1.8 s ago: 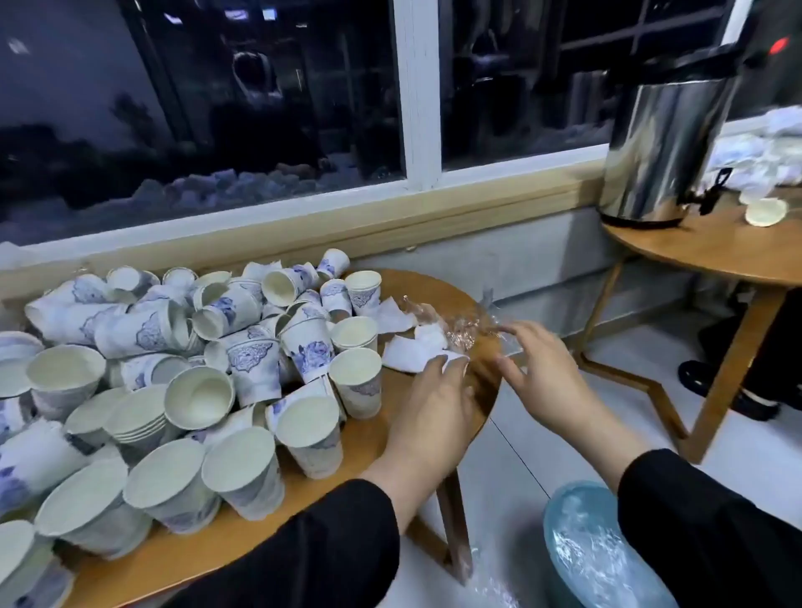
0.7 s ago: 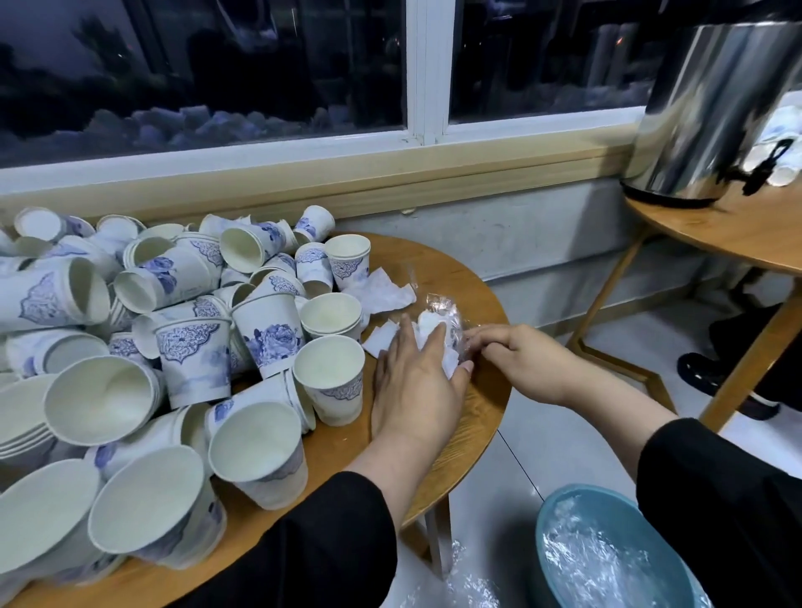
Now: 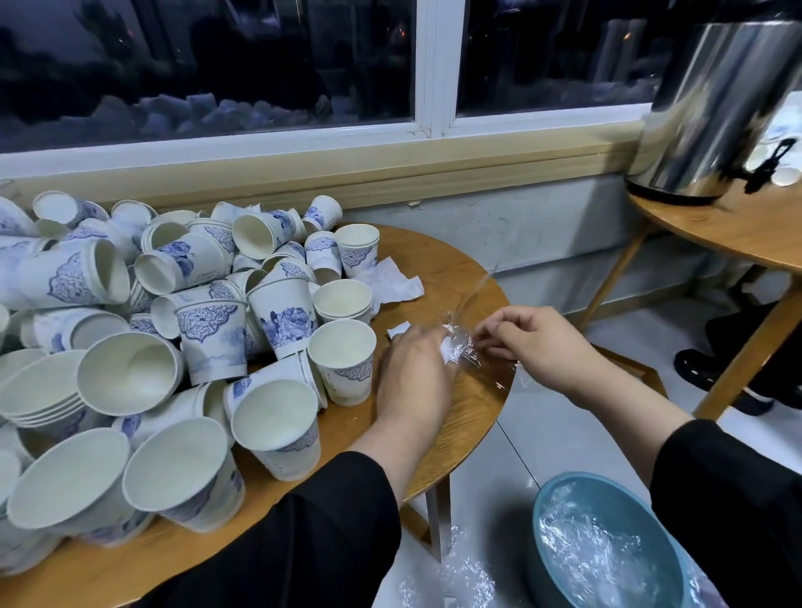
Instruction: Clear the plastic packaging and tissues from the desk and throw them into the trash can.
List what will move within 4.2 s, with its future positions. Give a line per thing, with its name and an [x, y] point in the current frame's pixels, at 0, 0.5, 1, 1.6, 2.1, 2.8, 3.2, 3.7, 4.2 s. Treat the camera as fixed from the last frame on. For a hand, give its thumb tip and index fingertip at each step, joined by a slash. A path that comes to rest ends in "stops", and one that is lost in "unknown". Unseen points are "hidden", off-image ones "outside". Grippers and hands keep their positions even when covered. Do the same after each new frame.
crumpled clear plastic wrap with tissue: [456, 345] [505, 378] [688, 479] [614, 539] hidden hidden hidden hidden hidden
white tissue: [391, 283] [391, 283] [391, 283] [391, 283] [391, 283] [386, 281] [435, 317] [575, 396] [637, 503]
left hand: [452, 360]/[454, 336] [498, 395]/[508, 372] [656, 490]/[676, 470] [571, 511]/[586, 495] [554, 369]/[553, 355] [413, 383]/[428, 368] [425, 375]/[426, 342] [552, 393]/[560, 394] [542, 395]/[542, 369]
right hand: [488, 325]/[476, 335] [507, 397]/[495, 345] [679, 492]/[676, 468] [633, 554]/[628, 527] [612, 348]/[599, 343] [405, 301]/[386, 281] [477, 322]/[462, 317] [600, 387]/[567, 391] [650, 519]/[652, 492]

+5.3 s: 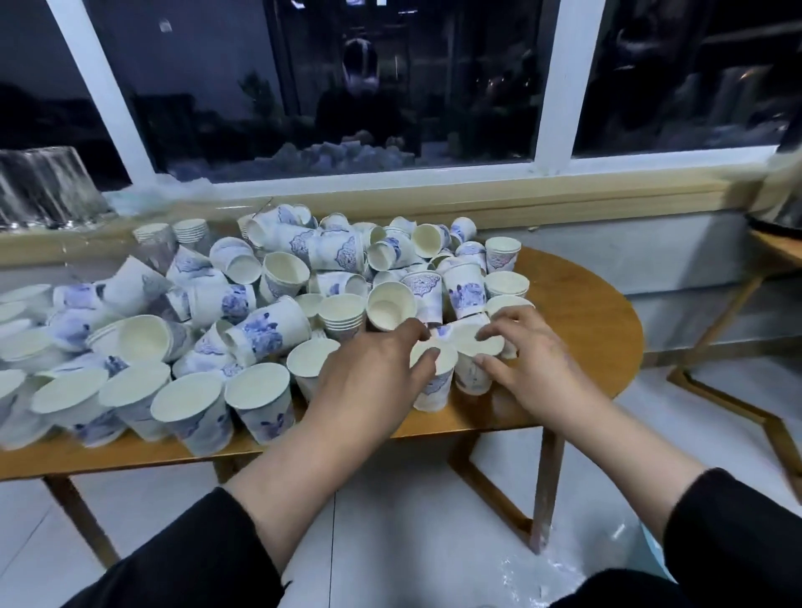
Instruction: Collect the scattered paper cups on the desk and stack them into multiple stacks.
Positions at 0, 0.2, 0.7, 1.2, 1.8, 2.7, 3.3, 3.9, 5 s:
blue-patterned paper cup: [432, 375] [434, 371] [444, 374] [458, 371] [466, 373] [457, 372] [467, 379] stops
blue-patterned paper cup: [475, 360] [475, 358] [454, 312] [457, 347] [466, 350] hidden hidden hidden hidden
blue-patterned paper cup: [508, 311] [508, 311] [508, 311] [508, 311] [518, 307] [455, 340] [467, 351] hidden hidden
blue-patterned paper cup: [469, 330] [469, 330] [469, 330] [469, 330] [469, 330] [482, 329] [510, 325] [467, 337] hidden
blue-patterned paper cup: [465, 290] [465, 290] [465, 290] [465, 290] [465, 290] [465, 290] [465, 290] [465, 290] [466, 327]
left hand: [437, 343]/[426, 328] [433, 371]/[425, 348] [443, 382]/[426, 376] [473, 389]/[429, 313] [478, 390]/[438, 321] [473, 391]/[431, 312] [476, 395]/[444, 325] [479, 394]/[431, 316] [480, 391]/[432, 317]
right hand: [478, 362]/[480, 343] [481, 362]/[486, 357] [477, 311]/[478, 309] [476, 354]/[461, 346] [534, 308]/[532, 309] [487, 345]/[487, 349] [543, 323]/[536, 323] [501, 303]/[487, 298] [490, 313]/[475, 305]

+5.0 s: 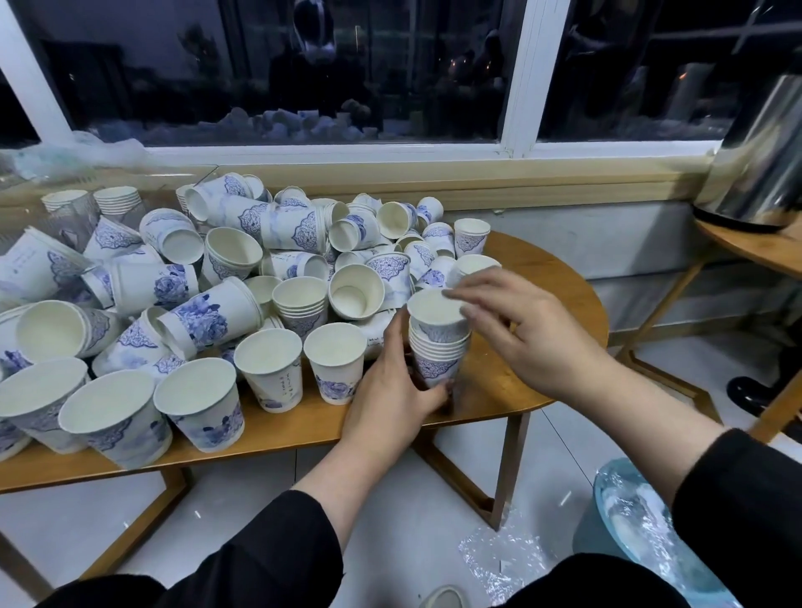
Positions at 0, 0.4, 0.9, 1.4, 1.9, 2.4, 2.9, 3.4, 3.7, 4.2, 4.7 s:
blue-patterned paper cup: [437, 366] [440, 365] [474, 342] [455, 341] [436, 336] [444, 334] [453, 338] [446, 355] [437, 351] stops
nested blue-patterned paper cups: [474, 268] [473, 280] [499, 245] [460, 292] [441, 286] [451, 286] hidden hidden hidden hidden hidden
blue-patterned paper cup: [436, 275] [436, 275] [436, 275] [436, 275] [451, 271] [507, 219] [458, 280] [449, 301] [437, 299] stops
blue-patterned paper cup: [391, 277] [391, 277] [391, 277] [391, 277] [391, 277] [391, 277] [391, 277] [391, 277] [391, 277] [394, 278] [439, 214]
left hand: [454, 382]/[402, 304] [453, 379]/[404, 302] [491, 353]/[445, 292] [470, 351]/[427, 286] [450, 343]/[410, 289] [462, 346]/[418, 291] [469, 348]/[425, 292] [471, 366]/[441, 315] [458, 361]/[427, 324] stops
right hand: [468, 300]/[451, 291] [489, 295]/[479, 276] [529, 235]/[523, 226] [500, 285]/[489, 273] [459, 290]/[455, 275] [536, 223]/[522, 215] [480, 289]/[460, 282] [472, 298]/[452, 289] [428, 252]/[417, 239] [404, 266]/[410, 263] [463, 196]/[459, 208]

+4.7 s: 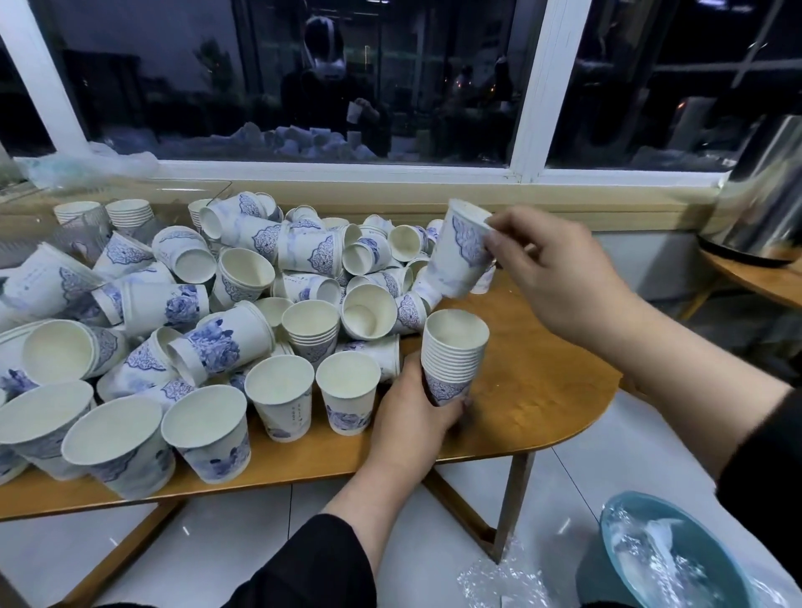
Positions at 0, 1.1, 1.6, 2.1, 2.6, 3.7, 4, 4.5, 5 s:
blue-patterned paper cup: [449, 386] [514, 345] [525, 324] stops
blue-patterned paper cup: [461, 248] [529, 285] [540, 271] stops
blue-patterned paper cup: [348, 391] [348, 391] [348, 391] [348, 391] [348, 391] [370, 386] [382, 391] [367, 397] [371, 392]
blue-patterned paper cup: [377, 356] [377, 356] [377, 356] [377, 356] [377, 356] [427, 359] [427, 326] [370, 364] [377, 364]
nested blue-patterned paper cups: [368, 312] [368, 312] [368, 312] [368, 312] [368, 312] [368, 312] [368, 312] [415, 369] [441, 326]
left hand: [469, 393]/[438, 352] [493, 355]/[482, 310] [502, 337]/[497, 303] [466, 386]/[476, 367] [357, 441]/[356, 442] [395, 408]/[358, 356] [404, 414]/[369, 358] [393, 408]/[350, 353] [391, 408]/[357, 352]
right hand: [488, 234]/[483, 245] [508, 336]/[538, 299] [520, 326]/[551, 295] [514, 350]/[517, 350] [363, 413]/[358, 381] [450, 351]/[442, 350] [464, 326]/[455, 322] [415, 374]/[415, 339] [476, 304]/[471, 307]

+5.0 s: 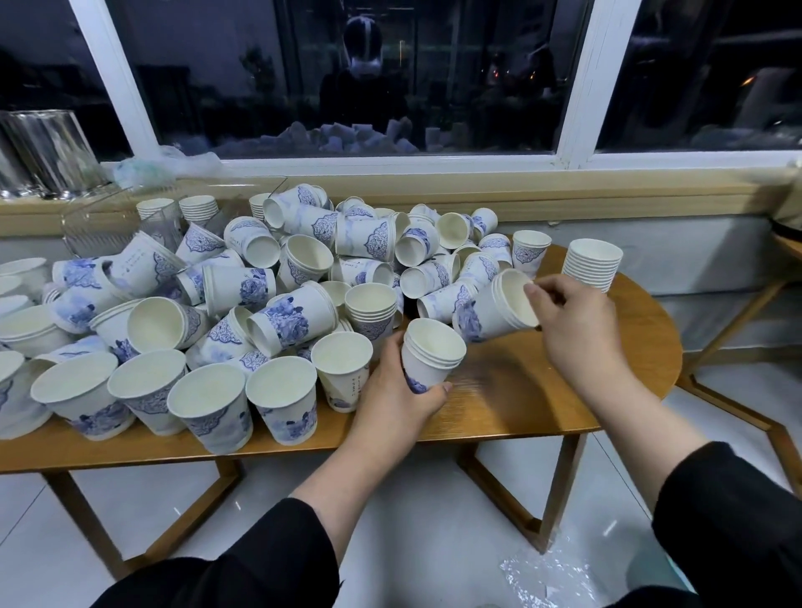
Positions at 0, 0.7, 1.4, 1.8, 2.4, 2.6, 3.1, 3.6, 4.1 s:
blue-patterned paper cup: [427, 369] [442, 360] [434, 346] [437, 345] [441, 339] [445, 330] stops
nested blue-patterned paper cups: [496, 306] [452, 316] [437, 313] [440, 312] [445, 302] [448, 293] stops
blue-patterned paper cup: [446, 301] [452, 299] [458, 298] [496, 245] hidden hidden hidden hidden hidden
blue-patterned paper cup: [479, 268] [479, 268] [479, 268] [479, 268] [479, 268] [507, 283] [511, 276] [495, 265] [489, 200]
left hand: [447, 384]/[413, 331] [467, 368]/[434, 327] [459, 352]/[417, 305] [459, 352]/[424, 312] [465, 347]/[423, 303] [466, 338]/[427, 292] [468, 337]/[429, 299] stops
right hand: [532, 284]/[527, 288] [472, 276]/[479, 297] [464, 307]/[465, 301] [531, 250]/[524, 238] [510, 315]/[513, 296] [500, 298]/[525, 274] [509, 274]/[534, 263] [506, 270]/[505, 267] [524, 202]/[514, 195]

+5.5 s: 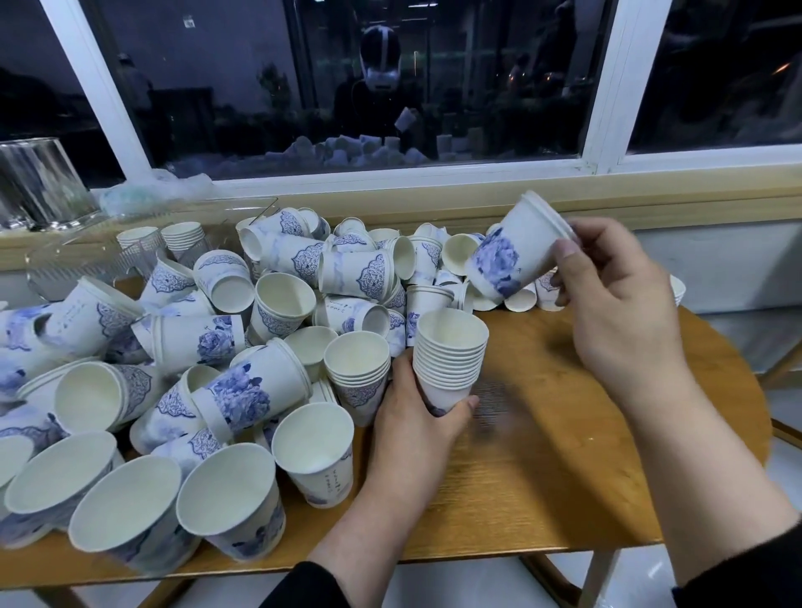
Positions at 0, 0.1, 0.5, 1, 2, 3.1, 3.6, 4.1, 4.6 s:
blue-patterned paper cup: [620, 353] [620, 353] [620, 353] [620, 353] hidden [619, 353] [642, 349] [649, 352] [649, 352]
blue-patterned paper cup: [647, 286] [647, 286] [647, 286] [647, 286] hidden [644, 286] [668, 279] [678, 283] [678, 283]
blue-patterned paper cup: [446, 394] [445, 394] [444, 393] [438, 396] [439, 397] [532, 358] [580, 335] stops
blue-patterned paper cup: [519, 248] [485, 278] [443, 322] [437, 320] hidden hidden hidden hidden hidden
blue-patterned paper cup: [427, 306] [427, 306] [427, 306] [425, 295] [490, 280] [539, 291] [592, 268] stops
left hand: [477, 397]/[426, 345] [472, 399]/[428, 346] [471, 397]/[418, 344] [467, 396]/[417, 341] [466, 402]/[417, 341] [560, 372]/[517, 321] [612, 353]/[552, 289] [503, 324]/[505, 303] [235, 363]/[243, 320]
right hand: [561, 238]/[551, 233] [523, 264]/[509, 252] [489, 307]/[473, 285] [437, 331]/[441, 280] [510, 270]/[476, 246] [610, 360]/[666, 300] [637, 339]/[696, 293] [507, 342]/[507, 317] [370, 404]/[381, 387]

